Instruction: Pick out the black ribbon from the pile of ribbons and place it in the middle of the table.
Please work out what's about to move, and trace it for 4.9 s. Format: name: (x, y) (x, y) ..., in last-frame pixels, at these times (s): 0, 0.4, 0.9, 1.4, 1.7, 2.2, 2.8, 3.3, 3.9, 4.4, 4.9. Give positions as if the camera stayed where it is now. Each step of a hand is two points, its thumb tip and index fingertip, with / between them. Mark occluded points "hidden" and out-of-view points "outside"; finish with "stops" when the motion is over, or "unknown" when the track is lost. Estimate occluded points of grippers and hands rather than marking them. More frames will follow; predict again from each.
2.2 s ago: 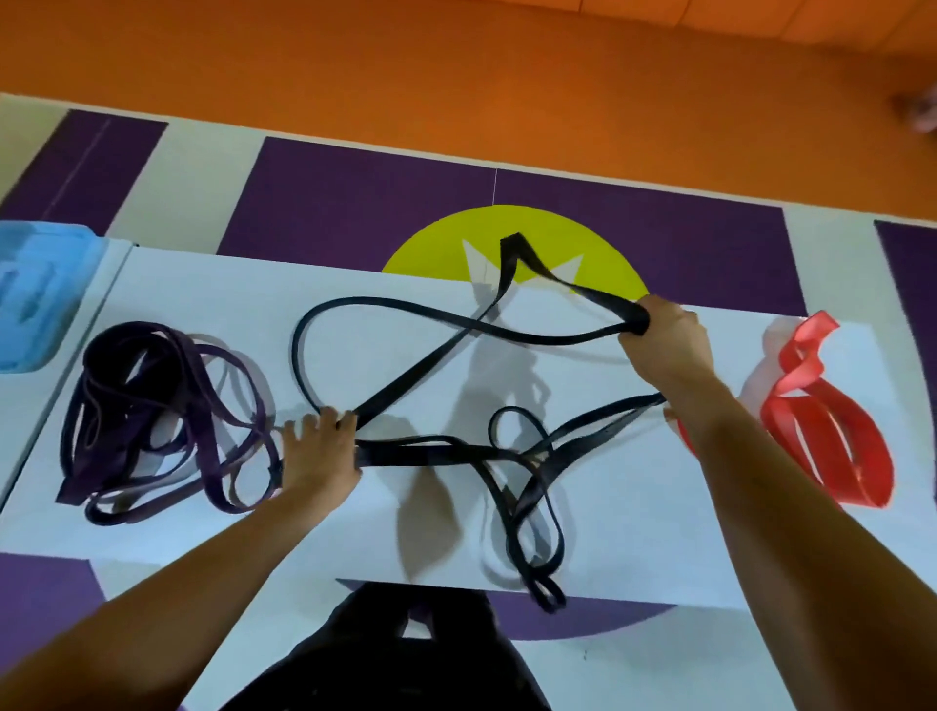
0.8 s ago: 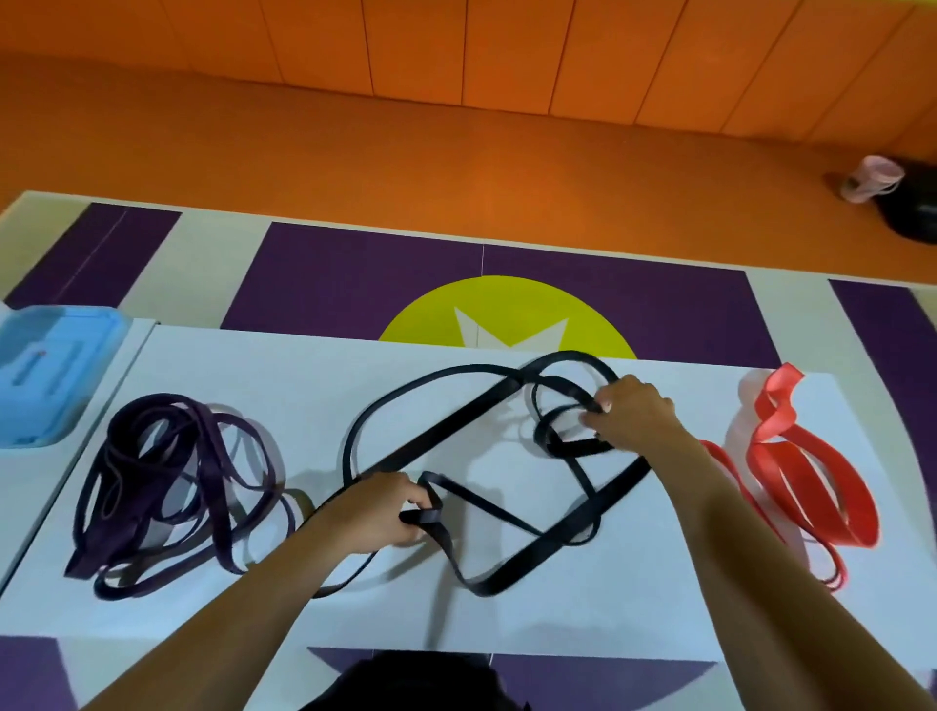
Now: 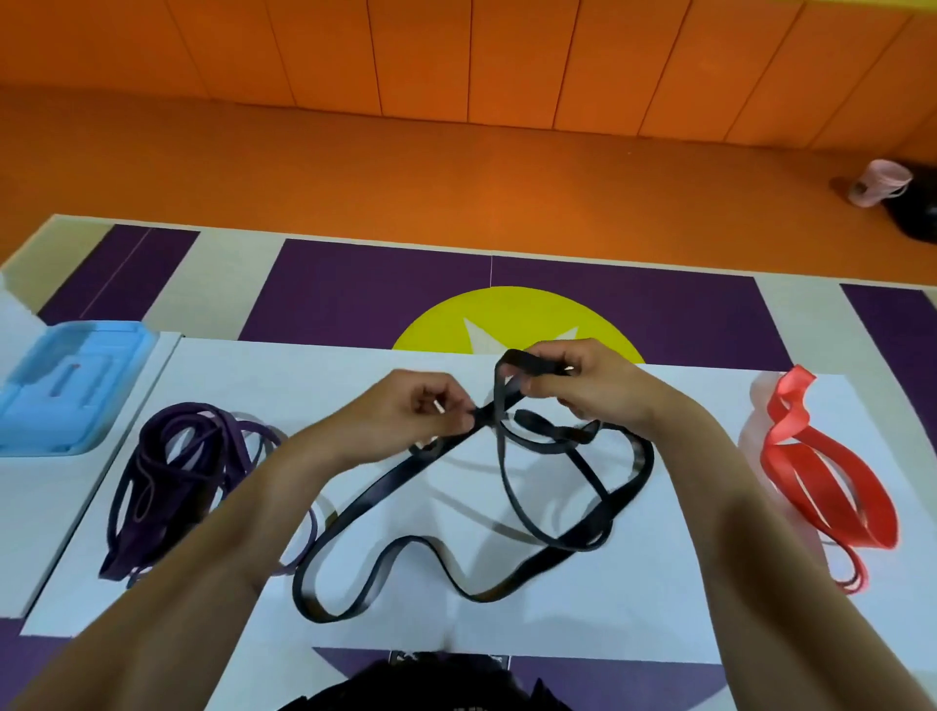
black ribbon: (490, 469) (478, 430) (507, 423) (537, 424) (566, 413) (621, 442) (581, 414) (516, 435) (467, 465) (473, 466) (482, 454)
left hand: (470, 420)/(470, 421) (448, 308)/(465, 281) (542, 415)/(538, 346) (471, 414)/(493, 378) (473, 443)/(497, 438) (509, 471)/(513, 456) (442, 404)/(446, 411) (389, 407)/(406, 406) (416, 509)/(380, 490) (444, 526)/(399, 469) (428, 488)/(408, 478)
right hand: (523, 382)/(510, 378) (512, 330)/(491, 326) (465, 228)/(457, 235) (607, 277)/(608, 271) (741, 307)/(750, 289) (896, 315)/(902, 314) (790, 294)/(784, 287) (715, 297)/(712, 292) (531, 450)/(533, 453) (488, 530)/(529, 489) (564, 520)/(608, 473)

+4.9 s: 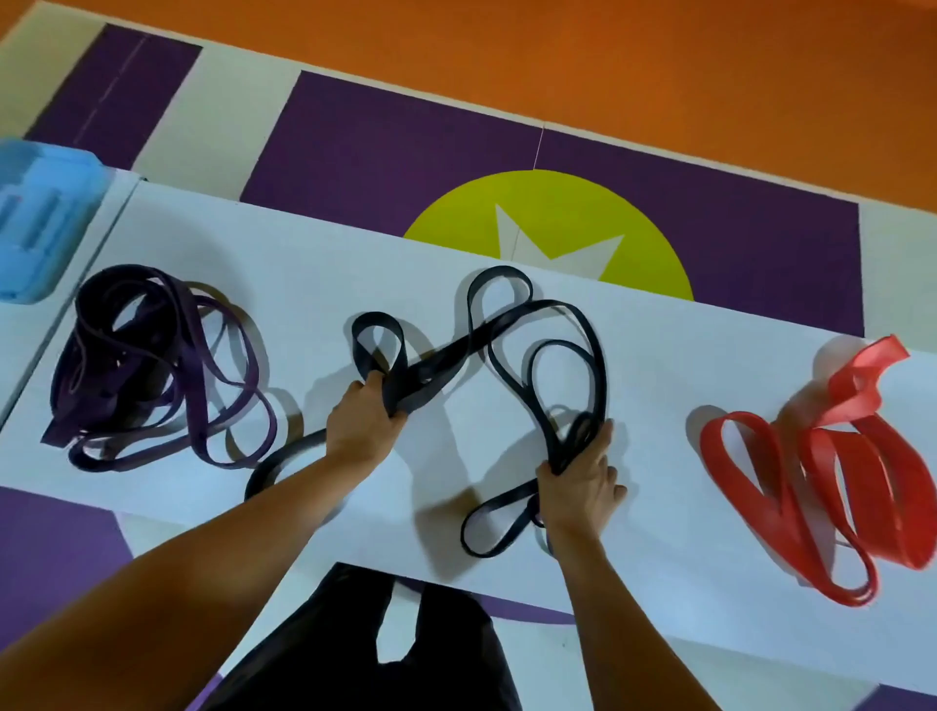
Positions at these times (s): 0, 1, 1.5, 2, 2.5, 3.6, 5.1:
black ribbon: (468, 381) (469, 385) (502, 385) (396, 385) outside outside outside
left hand: (400, 409)/(379, 394) (416, 429)/(392, 383) (429, 441)/(412, 425) (335, 404)/(303, 392) outside outside outside
right hand: (548, 469)/(612, 429) (572, 459)/(588, 455) (583, 449)/(591, 439) (512, 362)/(525, 341) (137, 407)/(142, 369) outside outside

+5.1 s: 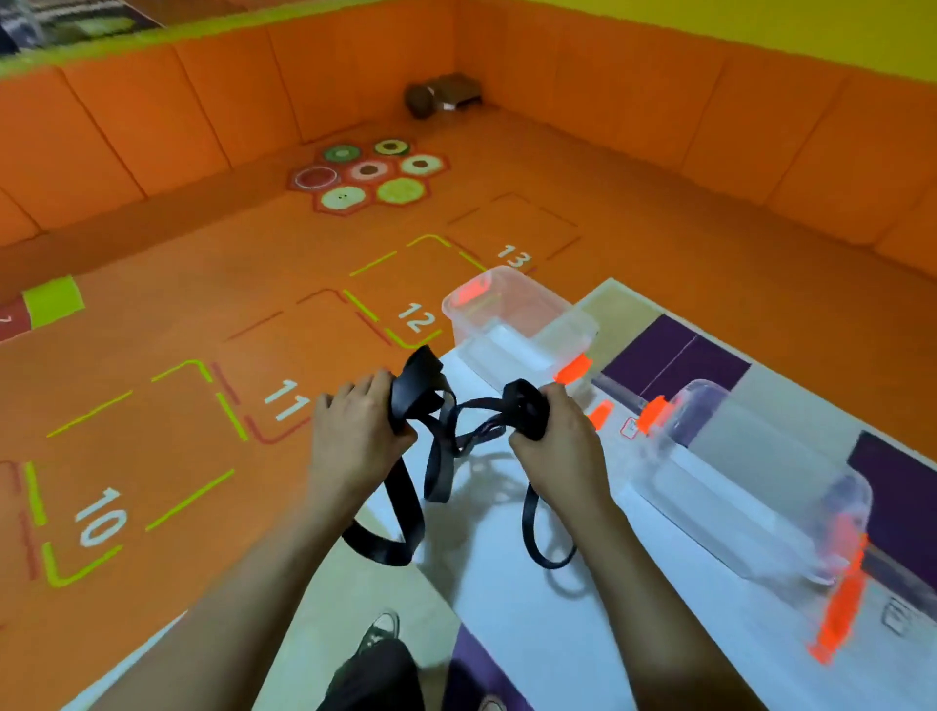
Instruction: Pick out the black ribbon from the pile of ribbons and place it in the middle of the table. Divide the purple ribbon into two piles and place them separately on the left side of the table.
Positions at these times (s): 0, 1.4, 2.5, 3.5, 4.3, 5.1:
black ribbon: (447, 432) (434, 383) (418, 386) (417, 485) hidden hidden
left hand: (395, 438)/(385, 406) (423, 385)/(412, 363) (406, 426)/(398, 404) (569, 702)/(580, 669) outside unknown
right hand: (524, 437)/(533, 413) (459, 404)/(508, 390) (430, 436)/(463, 418) outside outside unknown

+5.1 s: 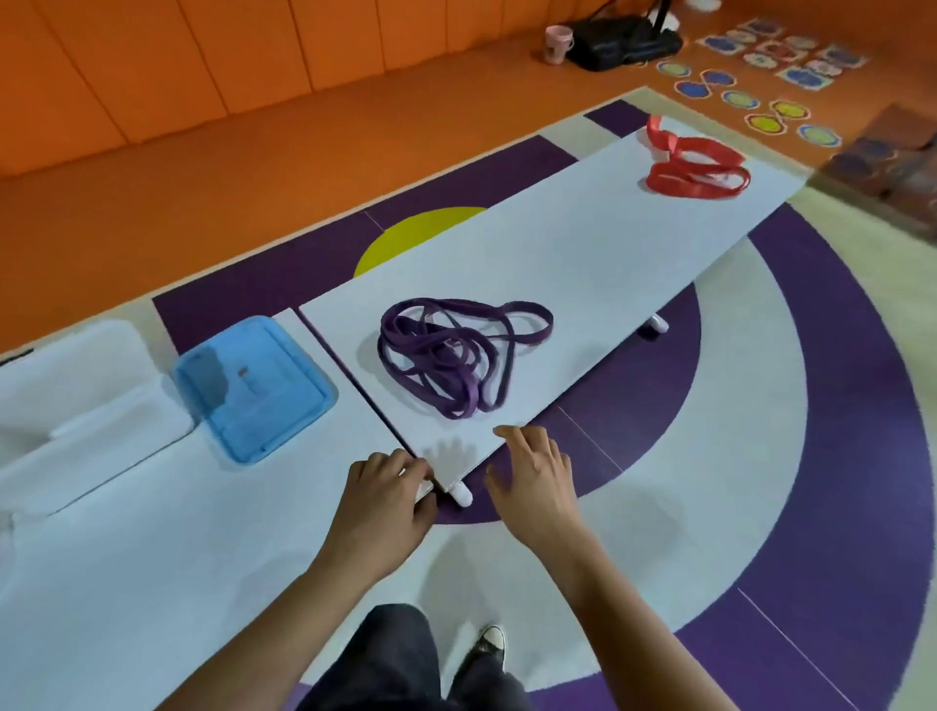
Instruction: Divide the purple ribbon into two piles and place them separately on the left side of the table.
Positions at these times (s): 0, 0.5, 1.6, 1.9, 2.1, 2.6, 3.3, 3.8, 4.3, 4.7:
purple ribbon bundle: (432, 359) (432, 359) (438, 363) (432, 352) (429, 352) (392, 391) (426, 392) (419, 392) (430, 351) (424, 350)
purple ribbon bundle: (480, 344) (480, 344) (470, 320) (466, 318) (468, 316) (468, 323) (471, 335) (517, 267) (503, 290) (495, 282)
left hand: (430, 495)/(426, 486) (454, 406)/(448, 399) (451, 353)/(397, 389) (490, 353)/(416, 365) (463, 368)/(427, 368) (400, 419)/(388, 418) (462, 423)/(442, 421) (449, 416)/(441, 430) (460, 359)/(444, 370) (465, 344)/(439, 361)
right hand: (494, 468)/(499, 432) (503, 361)/(502, 335) (486, 309)/(489, 294) (478, 321)/(476, 299) (483, 321)/(479, 306) (488, 324)/(488, 314) (449, 325)/(458, 330) (527, 235)/(523, 227) (508, 293)/(501, 279) (513, 316)/(490, 286)

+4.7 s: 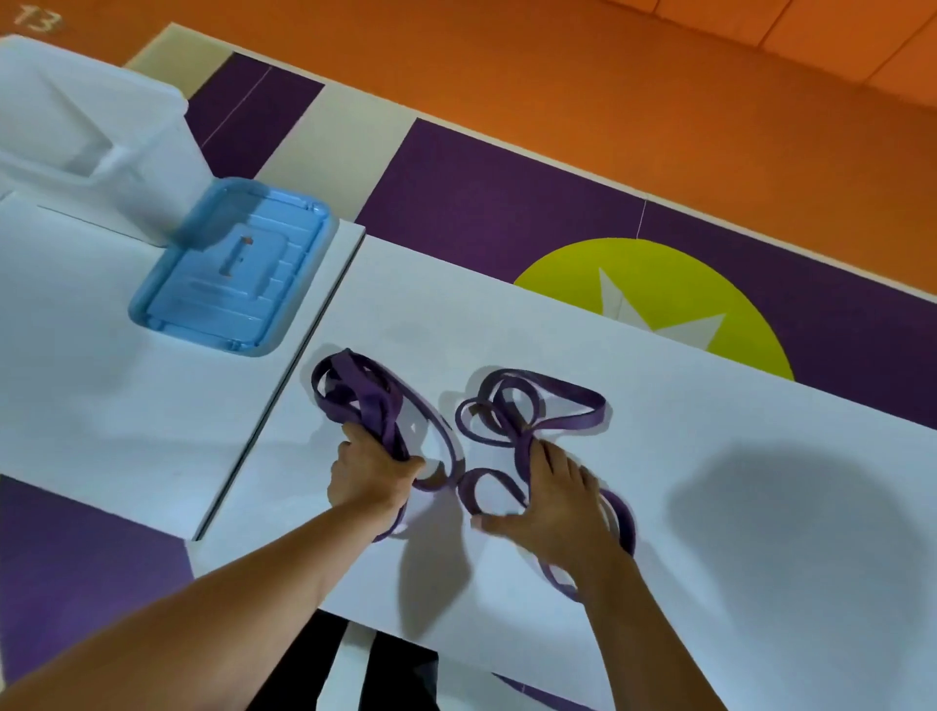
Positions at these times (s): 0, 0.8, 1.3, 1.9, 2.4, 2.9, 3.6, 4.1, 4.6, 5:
purple ribbon bundle: (372, 413) (358, 433) (322, 439) outside outside outside outside outside outside outside
purple ribbon bundle: (530, 447) (526, 447) (512, 451) (245, 391) outside outside outside outside outside outside
left hand: (419, 459)/(370, 442) (335, 497)/(318, 470) (283, 496)/(268, 451) outside outside outside outside outside outside outside
right hand: (474, 516)/(529, 439) (520, 489)/(530, 415) (502, 481)/(510, 442) (202, 431)/(197, 412) outside outside outside outside outside outside

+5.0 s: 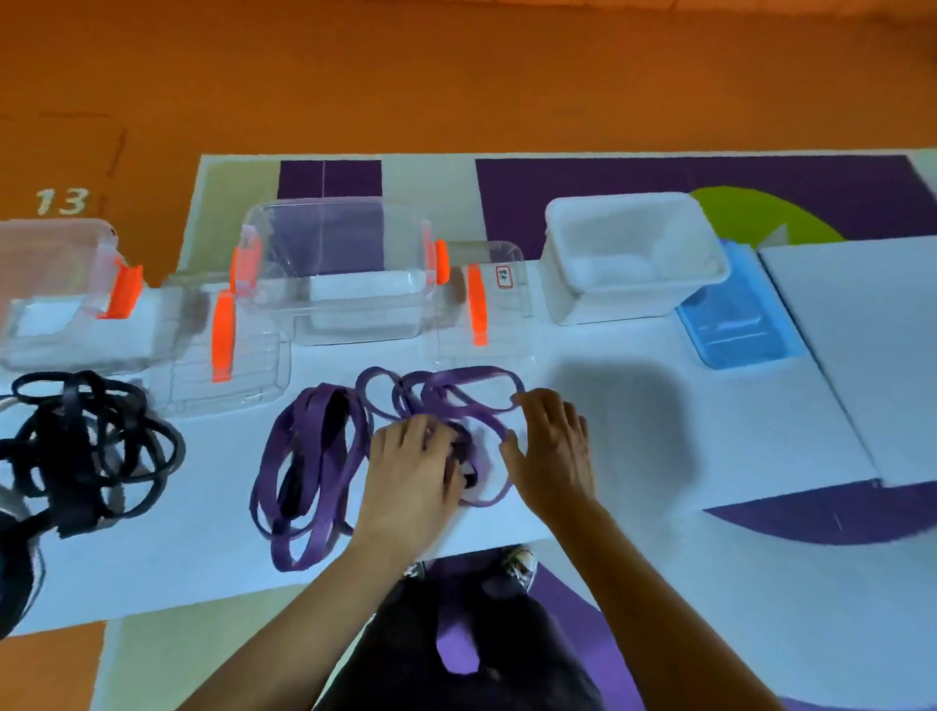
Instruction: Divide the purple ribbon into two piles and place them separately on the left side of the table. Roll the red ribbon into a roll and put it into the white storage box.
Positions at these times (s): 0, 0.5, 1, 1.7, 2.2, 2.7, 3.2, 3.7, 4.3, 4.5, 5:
left hand: (446, 468)/(444, 450) (733, 493)/(742, 456) outside outside outside outside outside outside outside outside outside
right hand: (512, 443)/(516, 408) (796, 494)/(818, 455) outside outside outside outside outside outside outside outside outside

